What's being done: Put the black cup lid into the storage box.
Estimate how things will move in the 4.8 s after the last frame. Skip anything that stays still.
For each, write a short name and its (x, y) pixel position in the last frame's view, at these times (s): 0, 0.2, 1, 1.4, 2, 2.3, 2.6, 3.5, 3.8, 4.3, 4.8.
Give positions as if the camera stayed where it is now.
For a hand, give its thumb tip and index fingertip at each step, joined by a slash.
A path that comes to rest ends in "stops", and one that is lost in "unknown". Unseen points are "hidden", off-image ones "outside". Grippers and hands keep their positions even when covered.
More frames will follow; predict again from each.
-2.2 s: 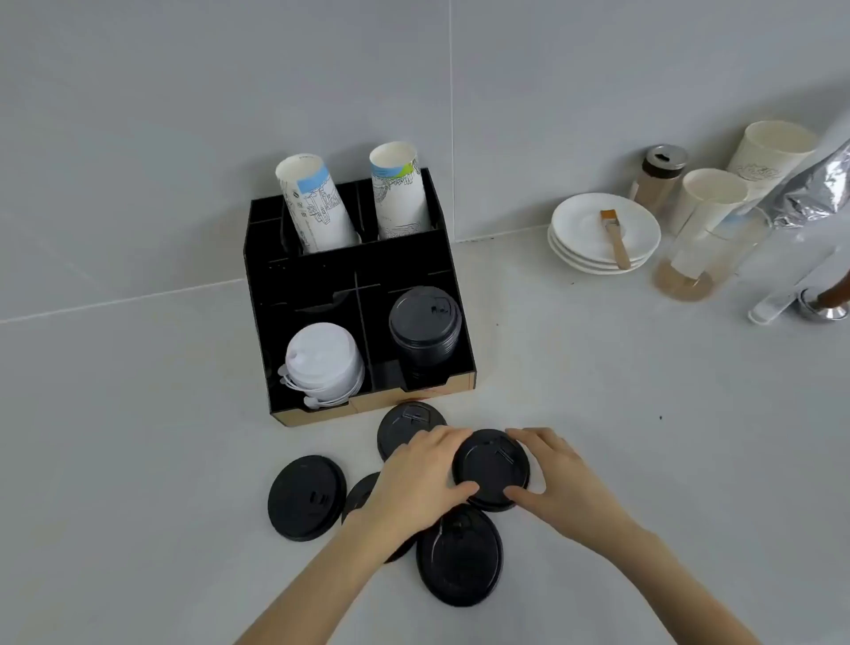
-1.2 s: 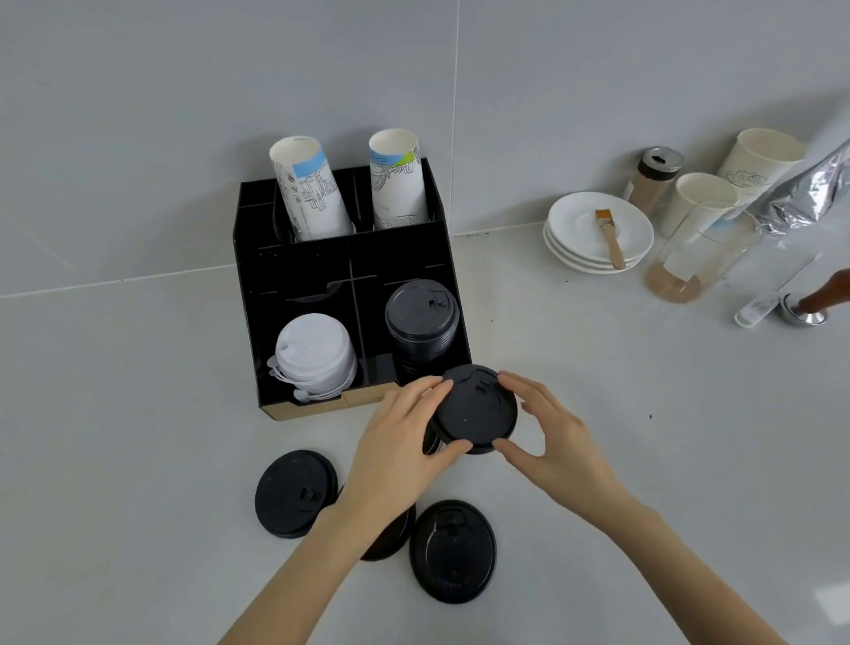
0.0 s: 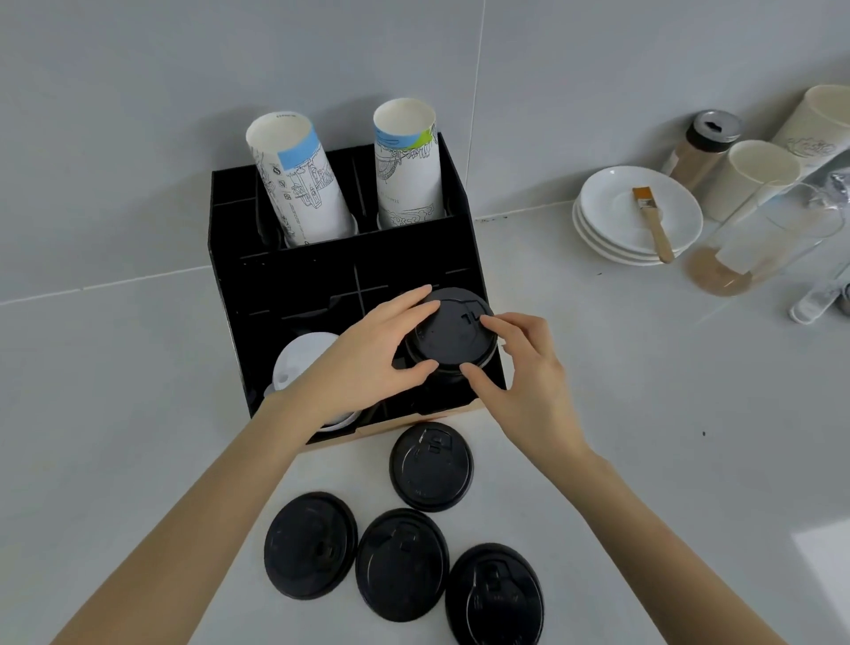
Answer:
black plastic cup lid: (430, 465) (430, 465) (430, 465) (430, 465) (432, 466) (436, 474) (440, 468) (451, 327) (448, 314) (447, 320) (443, 325)
left hand: (437, 357)/(439, 290) (433, 357)/(438, 292) (438, 356)/(428, 291) (416, 455)/(425, 397) (430, 494)/(399, 433) (447, 508)/(409, 426) (453, 517)/(412, 407) (428, 357)/(419, 298) (424, 340)/(419, 289) (434, 353)/(421, 295) (400, 427)/(389, 364)
right hand: (466, 361)/(480, 315) (463, 360)/(477, 315) (467, 353)/(477, 309) (468, 437)/(463, 388) (457, 486)/(456, 428) (455, 505)/(463, 443) (460, 511)/(468, 429) (459, 362)/(477, 289) (451, 349)/(474, 285) (451, 357)/(478, 293) (456, 414)/(462, 345)

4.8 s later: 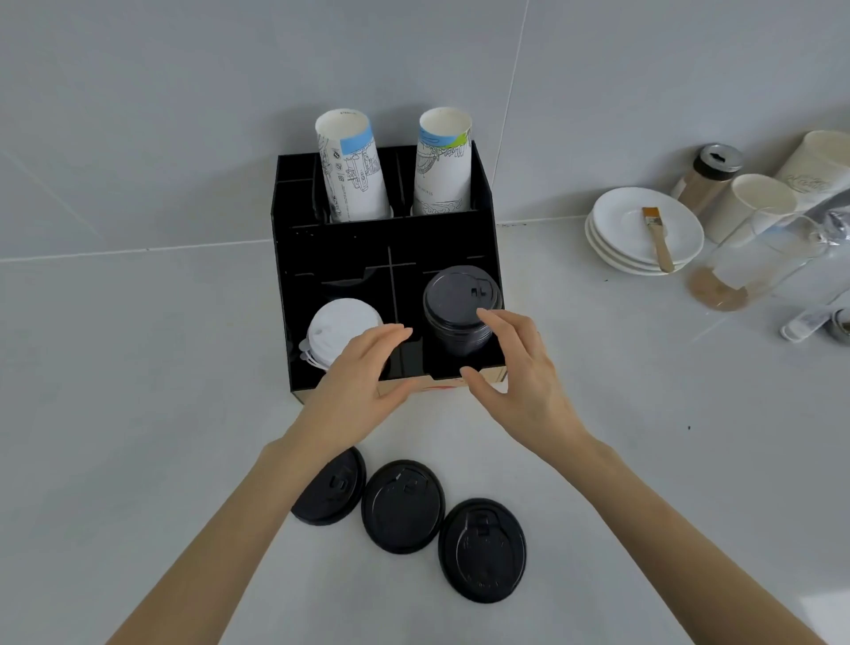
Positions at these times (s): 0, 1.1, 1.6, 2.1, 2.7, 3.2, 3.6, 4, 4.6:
black plastic cup lid: (402, 505) (405, 505) (406, 482) (444, 358) (465, 283) (463, 290) stops
left hand: (416, 372)/(413, 320) (403, 553)/(379, 485) (412, 531)/(385, 438) (431, 384)/(407, 311) (454, 318)/(435, 260) (459, 317)/(438, 262) (458, 325)/(437, 266) (442, 339)/(422, 279) (443, 495)/(434, 435)
right hand: (465, 365)/(476, 307) (421, 527)/(412, 455) (414, 506)/(416, 431) (454, 388)/(473, 325) (468, 309)/(492, 263) (458, 312)/(486, 275) (458, 322)/(485, 285) (475, 340)/(498, 289) (499, 502)/(505, 441)

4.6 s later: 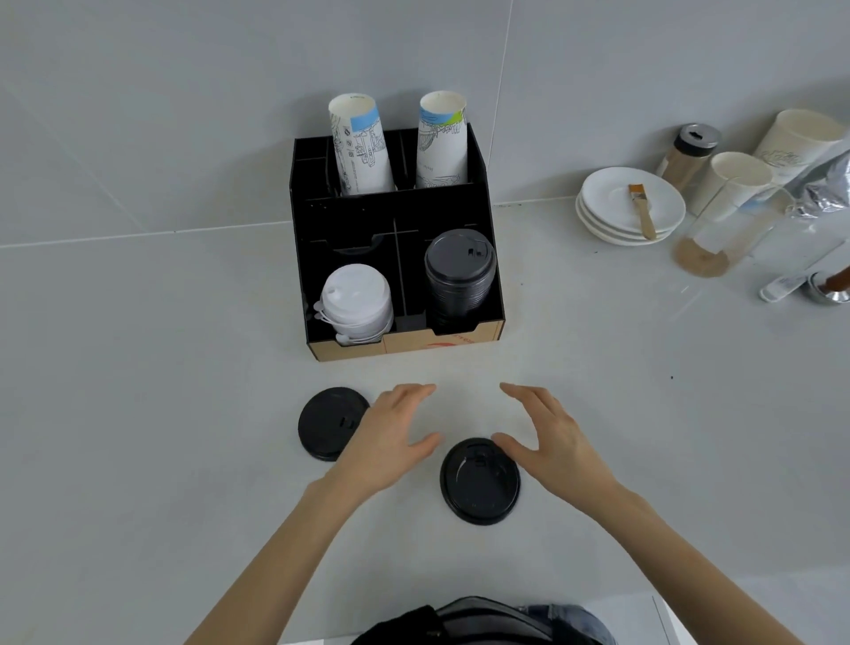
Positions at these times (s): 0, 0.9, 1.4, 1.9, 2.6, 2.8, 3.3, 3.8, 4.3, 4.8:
black plastic cup lid: (479, 480) (472, 470) (459, 439) (452, 396) (463, 261) (460, 251) stops
left hand: (443, 425)/(435, 376) (469, 498)/(451, 426) (474, 477)/(430, 390) (452, 430)/(438, 342) (442, 288)/(433, 228) (439, 273)/(432, 218) (449, 273)/(438, 224) (446, 275)/(431, 220) (372, 296)/(359, 252) (311, 390)/(300, 348)
right hand: (492, 429)/(498, 378) (485, 493)/(489, 427) (464, 454)/(471, 402) (468, 418)/(469, 358) (469, 279)/(490, 235) (461, 265)/(485, 224) (455, 271)/(481, 236) (460, 276)/(481, 235) (420, 297)/(422, 255) (356, 390)/(355, 343)

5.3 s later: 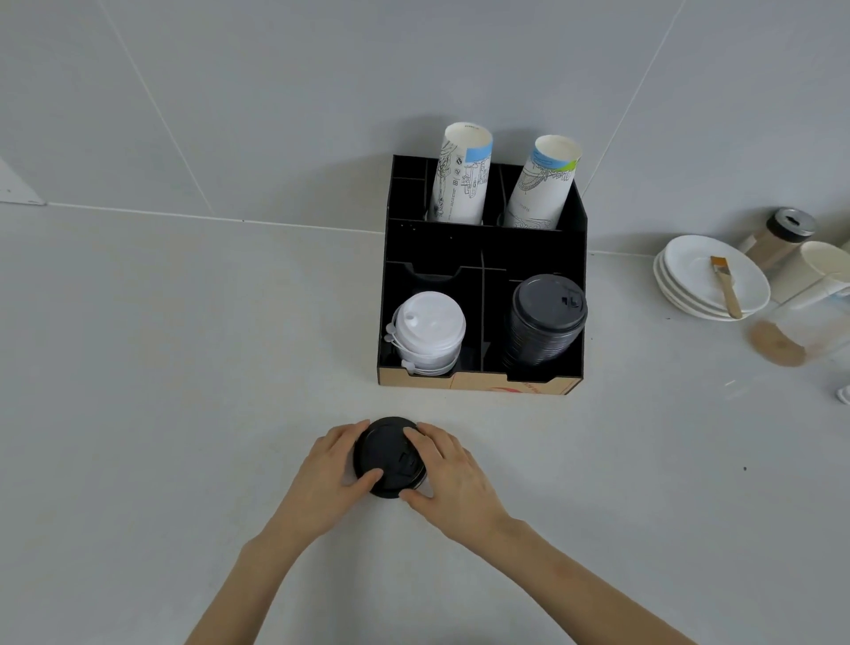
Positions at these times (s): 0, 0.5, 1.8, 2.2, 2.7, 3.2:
black plastic cup lid: (390, 456) (395, 453) (547, 318) (556, 296) (553, 305) (553, 308)
left hand: (383, 469)/(370, 413) (393, 474)/(373, 410) (544, 337)/(525, 284) (555, 314)/(534, 268) (550, 326)/(531, 280) (548, 331)/(531, 288)
right hand: (402, 481)/(404, 418) (407, 473)/(413, 411) (570, 340)/(574, 296) (580, 314)/(580, 275) (576, 326)/(578, 288) (578, 330)/(577, 292)

